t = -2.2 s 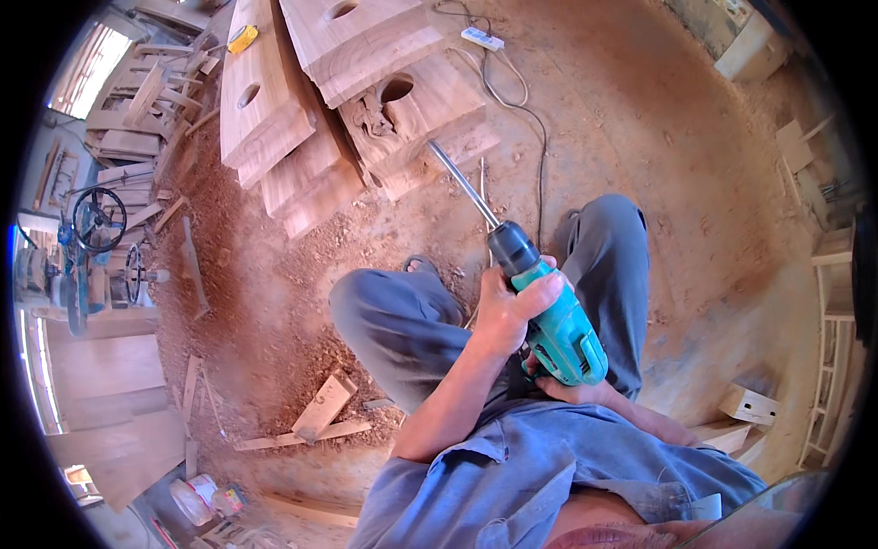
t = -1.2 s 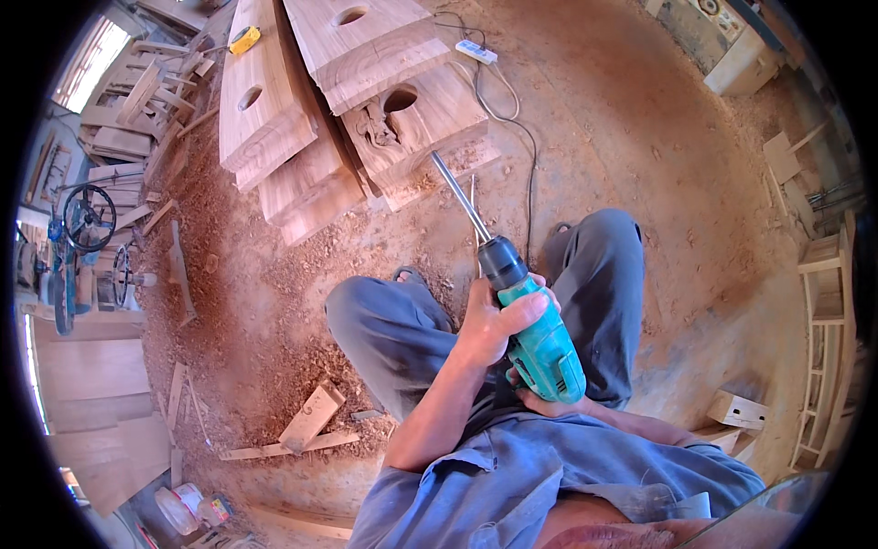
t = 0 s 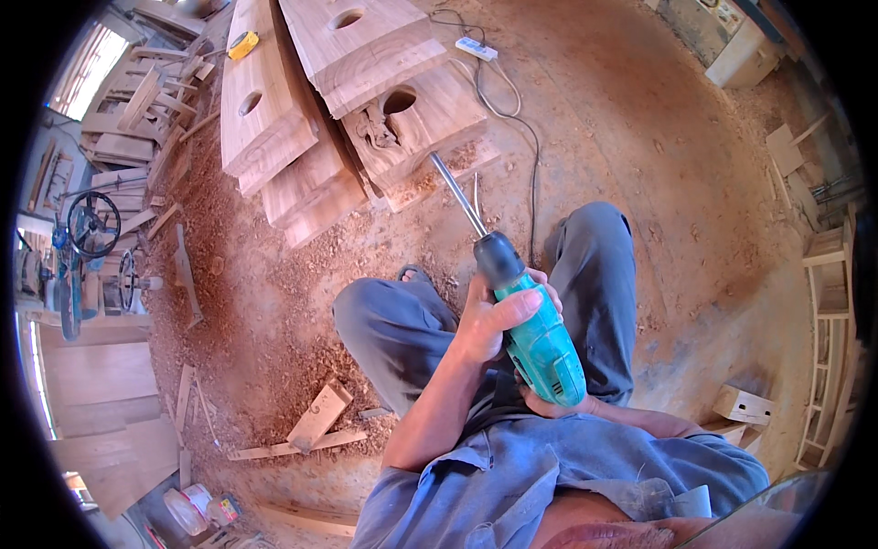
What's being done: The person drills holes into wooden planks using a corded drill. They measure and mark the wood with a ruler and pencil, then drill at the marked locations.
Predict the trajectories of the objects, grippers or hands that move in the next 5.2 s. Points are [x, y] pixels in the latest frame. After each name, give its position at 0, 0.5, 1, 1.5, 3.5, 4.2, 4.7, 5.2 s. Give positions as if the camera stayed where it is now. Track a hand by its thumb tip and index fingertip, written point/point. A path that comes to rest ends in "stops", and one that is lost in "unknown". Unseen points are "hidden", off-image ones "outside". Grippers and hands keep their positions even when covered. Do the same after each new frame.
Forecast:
teal corded drill: [528, 317] [527, 317] [528, 315] [526, 309] [524, 312] [517, 302] [515, 302] [510, 299]
left hand: [534, 298]/[544, 278] [529, 297]/[543, 277] [529, 295]/[540, 274] [525, 289]/[537, 269] [511, 281]/[543, 273] [502, 268]/[532, 261] [503, 270]/[532, 260] [500, 267]/[524, 254]
right hand: [518, 393]/[517, 382] [537, 375]/[527, 372] [541, 361]/[527, 361] [518, 384]/[516, 378] [541, 366]/[527, 372] [522, 372]/[514, 370] [517, 379]/[514, 370] [526, 354]/[521, 351]

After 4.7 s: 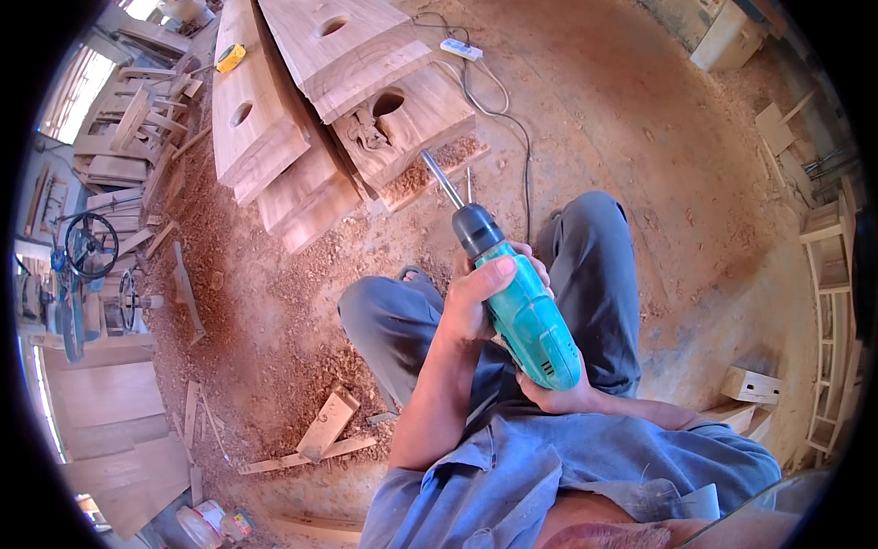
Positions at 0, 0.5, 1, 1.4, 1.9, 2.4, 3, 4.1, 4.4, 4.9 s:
teal corded drill: [514, 294] [510, 292] [511, 291] [521, 297] [505, 279] [506, 283] [524, 297] [585, 302] [624, 268] [623, 266]
left hand: [499, 262]/[528, 251] [497, 258]/[520, 246] [499, 257]/[522, 246] [506, 264]/[529, 258] [493, 251]/[518, 245] [483, 242]/[512, 240] [504, 258]/[523, 254] [589, 265]/[597, 266] [536, 216]/[524, 188] [369, 274]/[342, 253]
right hand: [522, 372]/[519, 363] [530, 347]/[524, 344] [532, 338]/[525, 341] [526, 364]/[520, 362] [518, 362]/[519, 356] [516, 362]/[519, 356] [522, 378]/[524, 361] [569, 387]/[571, 357] [602, 369]/[607, 332] [610, 360]/[612, 326]

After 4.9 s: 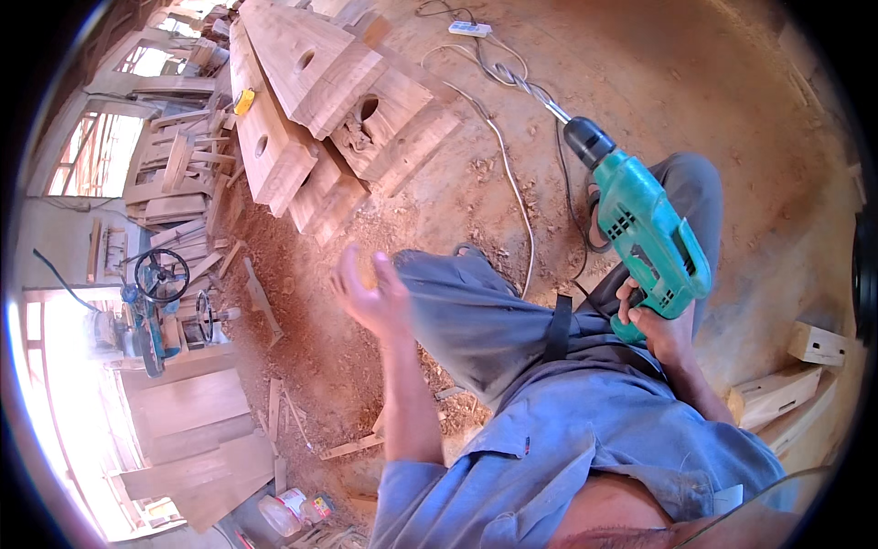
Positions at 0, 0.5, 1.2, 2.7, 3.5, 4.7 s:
teal corded drill: [634, 210] [582, 243] [558, 241] [547, 254] [549, 253] [538, 248]
left hand: [388, 252]/[363, 238] [652, 288]/[636, 236] [628, 277]/[609, 228] [596, 281]/[570, 267] [598, 279]/[569, 270] [588, 255]/[561, 257]
right hand: [631, 313]/[633, 276] [604, 337]/[609, 298] [597, 335]/[599, 300] [571, 358]/[570, 328] [567, 357]/[568, 330] [557, 350]/[556, 327]

